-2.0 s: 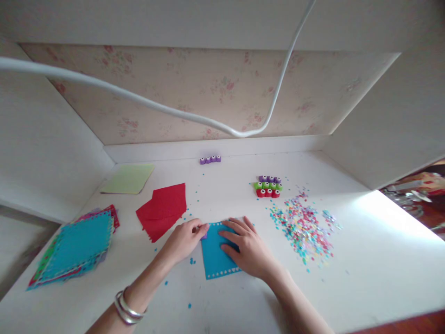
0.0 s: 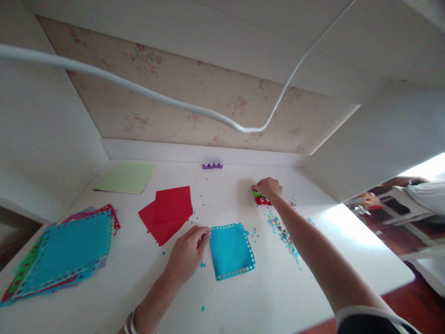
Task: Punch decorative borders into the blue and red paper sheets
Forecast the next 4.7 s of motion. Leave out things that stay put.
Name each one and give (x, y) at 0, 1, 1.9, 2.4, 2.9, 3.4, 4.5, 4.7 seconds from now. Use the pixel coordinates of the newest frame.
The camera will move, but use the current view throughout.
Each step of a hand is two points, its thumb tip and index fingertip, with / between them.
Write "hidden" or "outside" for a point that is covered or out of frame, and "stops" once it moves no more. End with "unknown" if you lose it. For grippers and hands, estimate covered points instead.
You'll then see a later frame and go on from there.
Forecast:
blue paper sheet with punched border: (231, 250) (231, 250) (231, 250) (231, 250) (243, 255) (240, 260) (238, 260) (236, 263)
purple craft punch: (220, 165) (222, 169) (208, 235) (209, 232) (210, 234) (214, 239) (217, 244) (218, 247)
left hand: (208, 233)/(212, 233) (204, 243)/(217, 234) (208, 239)/(213, 226) (211, 237)/(211, 229) (213, 238)/(213, 228) (214, 244)/(217, 232) (218, 250)/(219, 237) (217, 249)/(220, 240)
right hand: (254, 186)/(258, 187) (219, 170)/(222, 166) (229, 233)/(227, 213) (241, 234)/(238, 225) (243, 237)/(242, 236) (241, 236)/(237, 232) (237, 254)/(231, 239) (238, 258)/(231, 246)

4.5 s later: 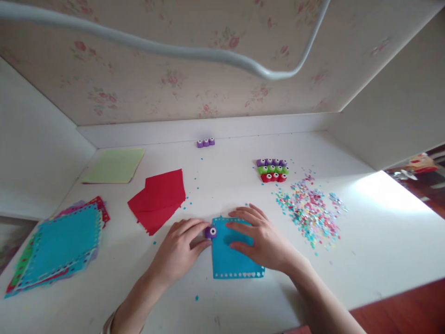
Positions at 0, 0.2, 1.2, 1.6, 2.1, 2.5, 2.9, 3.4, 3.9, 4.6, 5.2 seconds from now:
purple craft punch: (211, 232) (212, 235) (213, 234) (213, 233) (215, 231) (216, 232) (211, 232) (193, 228) (206, 229) (282, 154) (280, 156)
left hand: (210, 240)/(212, 225) (210, 239)/(213, 228) (210, 239)/(212, 223) (214, 236)/(214, 222) (220, 224)/(219, 223) (218, 225)/(222, 229) (214, 224)/(217, 227) (194, 234)/(197, 220) (203, 234)/(200, 209) (197, 229)/(203, 222) (196, 228)/(204, 224)
right hand: (233, 243)/(225, 227) (234, 248)/(226, 234) (233, 244)/(225, 231) (232, 245)/(227, 234) (233, 249)/(228, 238) (233, 250)/(227, 238) (234, 252)/(228, 238) (232, 238)/(223, 228) (210, 236)/(195, 227) (281, 152)/(285, 152) (256, 143)/(258, 140)

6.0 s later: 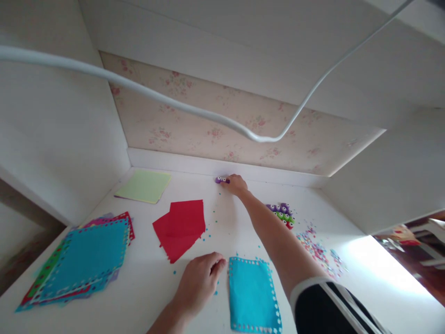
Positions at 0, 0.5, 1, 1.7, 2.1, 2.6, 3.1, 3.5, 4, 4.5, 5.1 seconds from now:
purple craft punch: (223, 179) (223, 201) (222, 262) (229, 263) (231, 268) (233, 269) (234, 270) (237, 271) (235, 271) (233, 270) (239, 263)
left hand: (224, 260)/(226, 270) (220, 254)/(221, 250) (222, 267)/(225, 249) (227, 269)/(230, 259) (226, 274)/(229, 262) (226, 274)/(230, 261) (225, 276)/(232, 263) (231, 280)/(233, 265) (229, 281)/(231, 268) (228, 279)/(231, 267) (240, 264)/(237, 268)
right hand: (221, 183)/(226, 183) (226, 205)/(222, 199) (233, 268)/(224, 254) (255, 269)/(253, 260) (256, 264)/(251, 259) (254, 265)/(250, 261) (253, 265)/(249, 262) (250, 273)/(245, 257) (249, 287)/(242, 267) (248, 283)/(241, 265) (250, 288)/(242, 270)

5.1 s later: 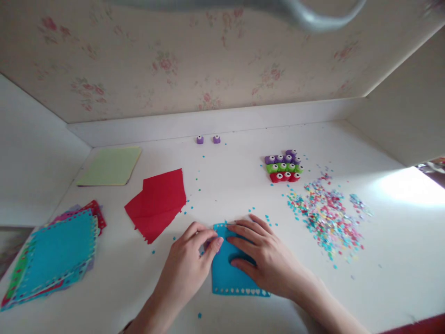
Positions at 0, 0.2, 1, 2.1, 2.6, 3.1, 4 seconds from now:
purple craft punch: (213, 244) (213, 245) (189, 246) (284, 144) (284, 149) (283, 154) (283, 154)
purple craft punch: (216, 139) (216, 139) (216, 139) (216, 139) (216, 139) (212, 164) (202, 235)
left hand: (219, 239)/(219, 242) (220, 239)/(219, 245) (185, 242)/(190, 239) (190, 247)/(196, 251) (191, 246)/(197, 250) (186, 245)/(193, 251) (198, 250)/(197, 231)
right hand: (234, 262)/(225, 243) (234, 264)/(226, 244) (234, 271)/(227, 249) (282, 143)/(287, 143) unknown

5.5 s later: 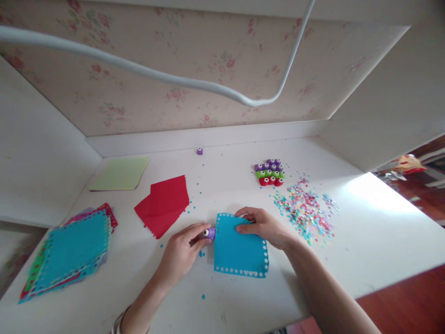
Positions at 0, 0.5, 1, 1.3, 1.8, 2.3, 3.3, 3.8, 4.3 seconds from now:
blue paper sheet with punched border: (241, 245) (241, 245) (241, 245) (238, 247) (231, 247) stops
right hand: (237, 229)/(235, 218) (237, 230)/(235, 219) (237, 230)/(235, 219) (236, 231)/(234, 220) (235, 247)/(227, 227) (234, 247)/(226, 230) (233, 248)/(224, 230) stops

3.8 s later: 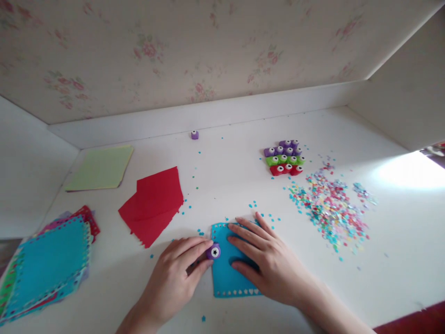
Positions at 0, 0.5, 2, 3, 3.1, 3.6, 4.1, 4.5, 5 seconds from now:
purple craft punch: (213, 251) (214, 256) (211, 259) (277, 143) (276, 143) (273, 145) stops
purple craft punch: (195, 135) (195, 135) (195, 135) (195, 135) (195, 135) (195, 135) (195, 138) (195, 175) (198, 253)
left hand: (209, 259)/(214, 243) (211, 252)/(212, 242) (206, 256)/(205, 227) outside/(270, 307) outside/(269, 307) (261, 332)/(260, 287) (253, 327)/(254, 283) outside/(259, 309) (184, 269)/(191, 240)
right hand: (237, 264)/(226, 241) (237, 271)/(226, 245) (215, 275)/(200, 253) (277, 141)/(279, 140) (277, 141)/(279, 141) (228, 144)/(227, 138) (185, 146)/(186, 139) (195, 179)/(190, 169) (208, 266)/(189, 247)

